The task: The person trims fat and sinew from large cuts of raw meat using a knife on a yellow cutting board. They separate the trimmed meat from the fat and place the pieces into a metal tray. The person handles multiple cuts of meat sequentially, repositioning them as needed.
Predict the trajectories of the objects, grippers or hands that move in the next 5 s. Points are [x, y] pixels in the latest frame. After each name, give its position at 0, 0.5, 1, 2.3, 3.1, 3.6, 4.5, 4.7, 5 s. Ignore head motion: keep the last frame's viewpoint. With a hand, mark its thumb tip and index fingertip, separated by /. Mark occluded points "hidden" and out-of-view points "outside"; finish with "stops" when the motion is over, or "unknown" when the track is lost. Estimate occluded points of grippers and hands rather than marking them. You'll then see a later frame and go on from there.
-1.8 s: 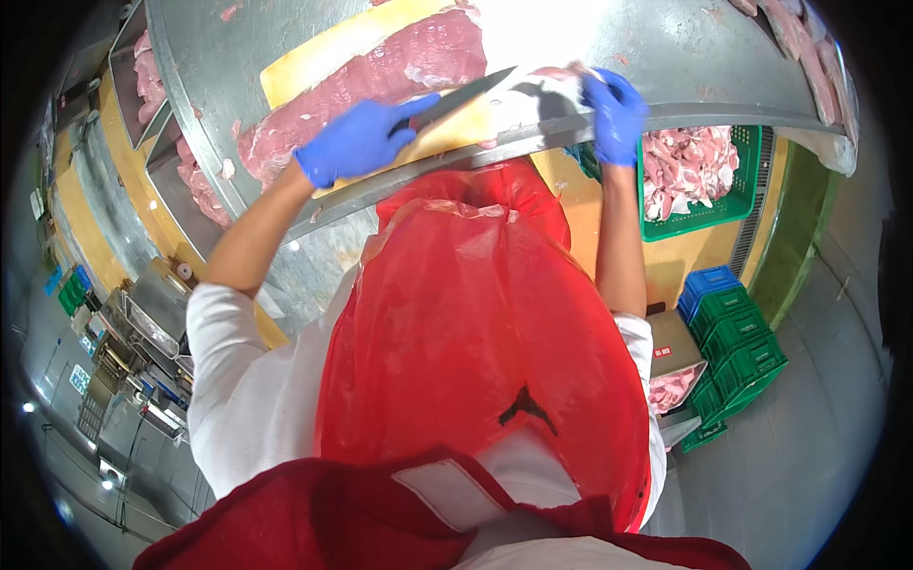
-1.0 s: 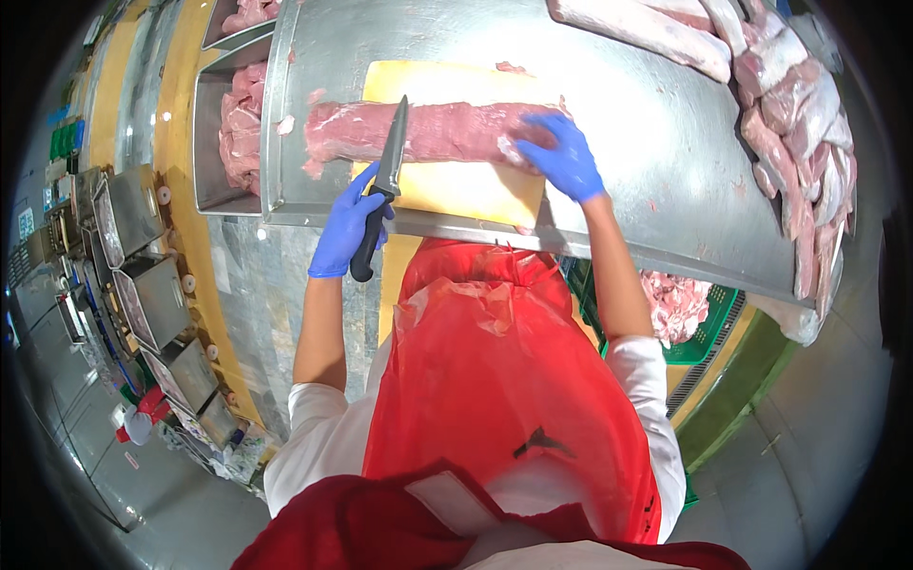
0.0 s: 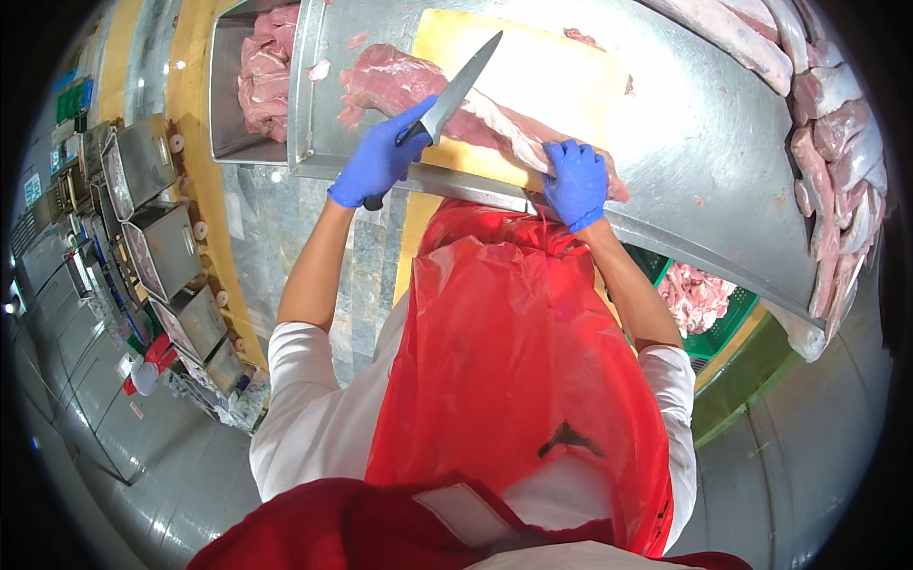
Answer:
black-handled knife: [447, 104] [423, 129] [427, 131] [425, 131] [438, 134] [441, 140] [450, 116] stops
left hand: [429, 139]/[433, 102] [397, 164]/[407, 130] [396, 164]/[411, 131] [407, 150]/[422, 112] [410, 165]/[424, 135] [413, 171]/[425, 137] [434, 146]/[440, 113] [433, 144]/[443, 111] [435, 136]/[450, 104]
right hand: [550, 172]/[546, 148] [552, 177]/[550, 151] [568, 156]/[565, 131] [571, 161]/[564, 139] [571, 159]/[563, 139] [573, 147]/[569, 123] [491, 97]/[495, 87] [489, 88]/[502, 86] [490, 100]/[499, 95]

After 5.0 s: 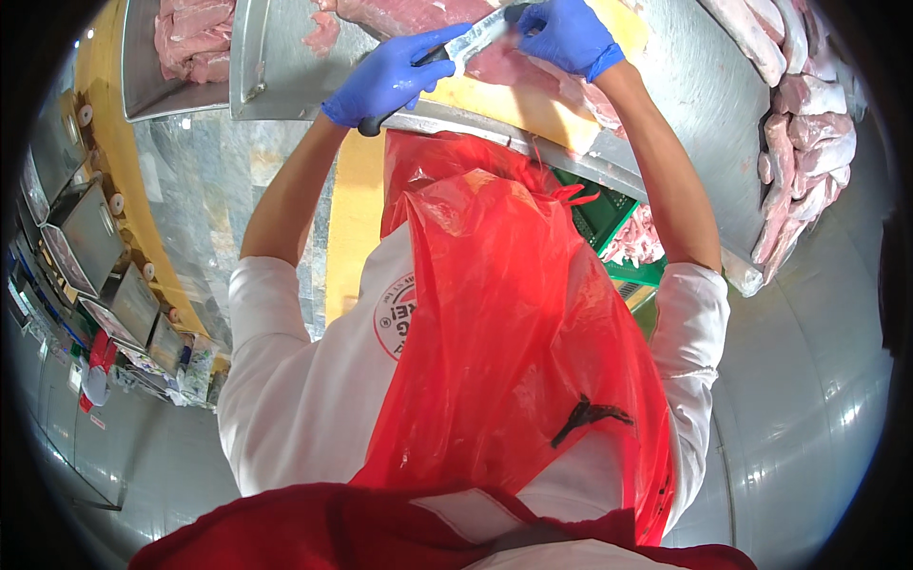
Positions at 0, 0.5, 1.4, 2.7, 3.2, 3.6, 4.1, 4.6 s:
black-handled knife: [468, 43] [471, 58] [494, 80] [558, 79] [567, 93] [532, 90] [492, 106] [533, 101]
long strip of fat and sinew: hidden hidden [557, 77] [560, 117] [581, 134] [581, 135] [598, 147] [601, 153]
left hand: [448, 68]/[465, 32] [447, 83]/[463, 46] [454, 111]/[477, 75] [505, 96]/[537, 75] [507, 103]/[548, 88] [478, 116]/[513, 90] [423, 135]/[457, 108] [469, 124]/[503, 106]
right hand: [516, 35]/[523, 31] [525, 38]/[530, 31] [568, 74]/[576, 62] [565, 139]/[572, 134] [587, 163]/[596, 159] [589, 162]/[598, 158] [612, 167]/[625, 167] [618, 176]/[628, 175]

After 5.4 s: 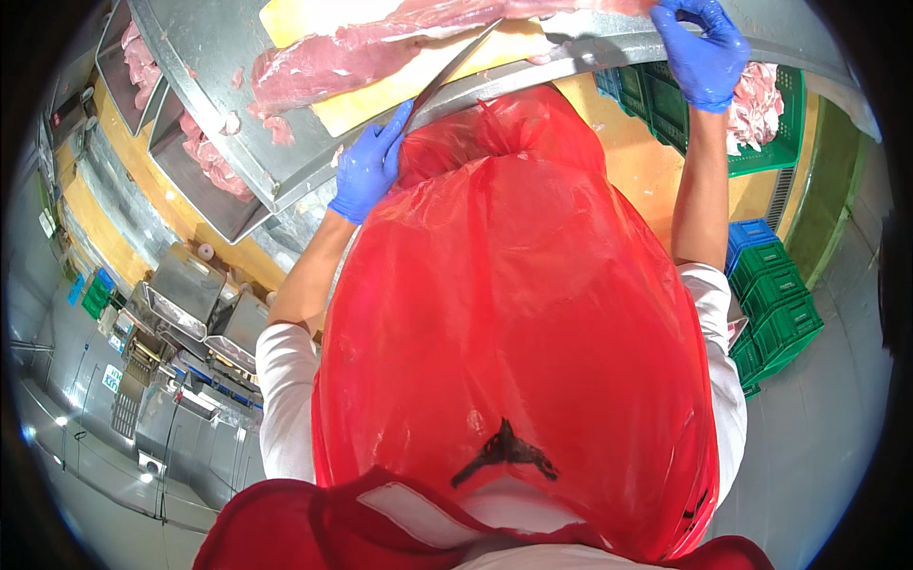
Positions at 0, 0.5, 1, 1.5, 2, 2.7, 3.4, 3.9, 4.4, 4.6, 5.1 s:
black-handled knife: [445, 73] [492, 37] outside [500, 8] [473, 59] [481, 77] [341, 44] [458, 25] [426, 22] [311, 77] [382, 9]
long strip of fat and sinew: [606, 6] [612, 6] outside outside [711, 2] [830, 97] hidden hidden hidden hidden hidden
left hand: [401, 141]/[408, 106] [457, 96]/[469, 58] [506, 29]/outside [450, 76]/[470, 34] [429, 130]/[445, 90] [438, 124]/[456, 86] [345, 114]/[320, 77] [401, 42]/[406, 20] [358, 36]/[364, 23] [273, 117]/[269, 106] [367, 44]/[358, 37]
right hand: [656, 7]/[663, 8] outside outside [760, 13]/[765, 10] [791, 38]/[798, 40] [853, 127]/[860, 132] [622, 72]/[636, 54] [512, 104]/[528, 105] [543, 160]/[546, 161] [530, 138]/[537, 137] [425, 21]/[422, 27]

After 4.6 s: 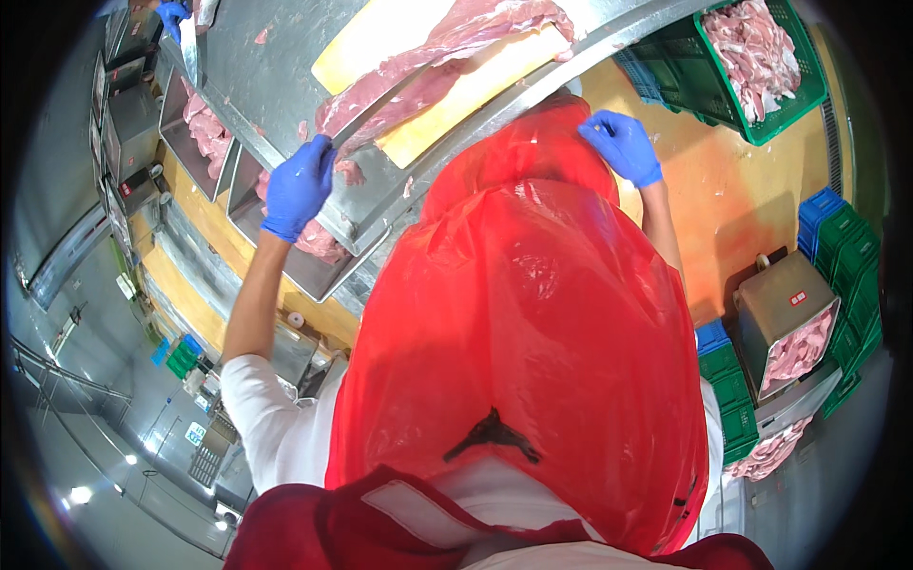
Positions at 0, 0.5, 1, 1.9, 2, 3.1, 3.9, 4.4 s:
black-handled knife: [368, 111] [414, 40] [474, 43] [465, 32] [461, 31] [438, 79] [403, 108] [387, 49]
small sliver of sinew: hidden hidden hidden [464, 58] [460, 56] [487, 65] [503, 93] hidden
left hand: [340, 149]/[334, 140] [410, 71]/[401, 69] [444, 78]/[436, 68] [444, 59]/[437, 51] [442, 58]/[435, 51] [404, 121]/[398, 113] [364, 154]/[358, 148] [387, 105]/[381, 103]
right hand: [581, 132]/[589, 133] [456, 48]/[455, 57] [459, 63]/[454, 72] [463, 66]/[458, 86] [461, 62]/[454, 85] [492, 70]/[496, 85] [505, 106]/[503, 105] [724, 50]/[749, 61]

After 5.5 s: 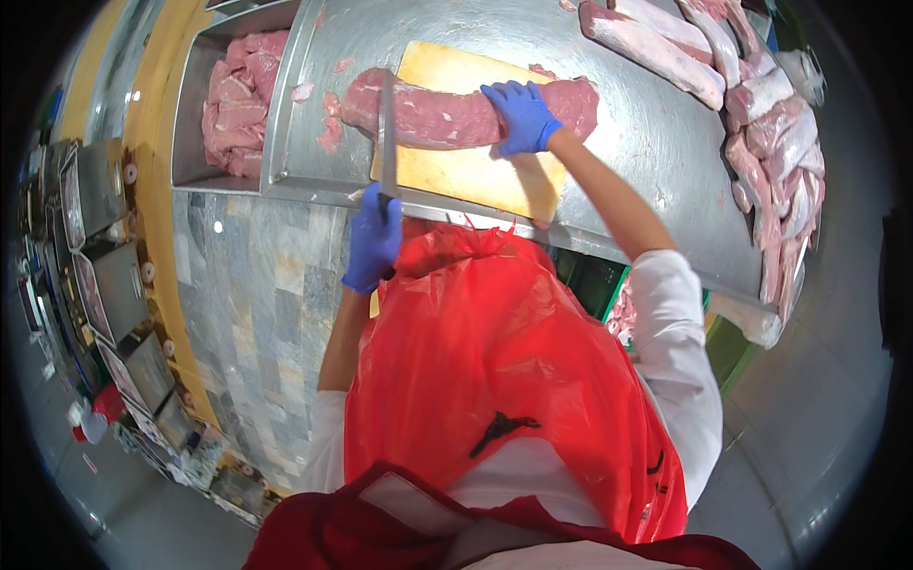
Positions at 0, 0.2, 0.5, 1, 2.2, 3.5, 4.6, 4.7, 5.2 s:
black-handled knife: [388, 150] [450, 123] [458, 101] [457, 137] [354, 220] [331, 164] [407, 125] [418, 158] [420, 147]
trimmed pink pork loin: [468, 117] [483, 117] [506, 121] [562, 112] hidden hidden hidden hidden hidden
left hand: [391, 203]/[385, 191] [451, 176]/[440, 162] [463, 154]/[453, 143] [457, 196]/[447, 185] [373, 262]/[367, 260] [343, 204]/[335, 196] [398, 187]/[390, 162] [403, 205]/[399, 195] [414, 191]/[405, 188]
right hand: [497, 145]/[488, 89] [508, 133]/[507, 87] [507, 128]/[511, 92] [523, 111]/[534, 81] [421, 126]/[410, 66] [510, 169]/[519, 131] [587, 169]/[594, 162] [602, 163]/[602, 159] [638, 136]/[645, 134]

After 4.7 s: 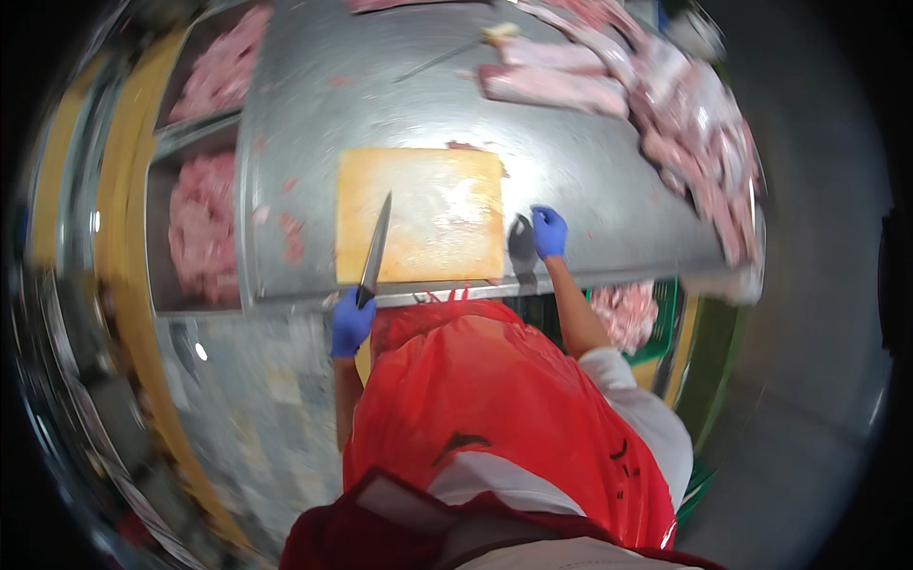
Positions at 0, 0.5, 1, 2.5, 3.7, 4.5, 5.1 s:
black-handled knife: [375, 256] [375, 246] [388, 264] [376, 268] [349, 291] [363, 213] [366, 214]
fat-covered pork loin: [553, 90] [553, 90] [556, 97] [562, 188] [461, 196] stops
left hand: [373, 301]/[368, 293] [379, 286]/[372, 286] [403, 312]/[394, 310] [390, 319]/[380, 309] [358, 333]/[359, 325] [366, 245]/[355, 224] [370, 246]/[359, 224]
right hand: [535, 212]/[534, 208] [561, 174]/[567, 170] [537, 110]/[533, 77] [533, 208]/[522, 155] [428, 265]/[429, 236] [395, 218]/[394, 185] [396, 218]/[396, 185]

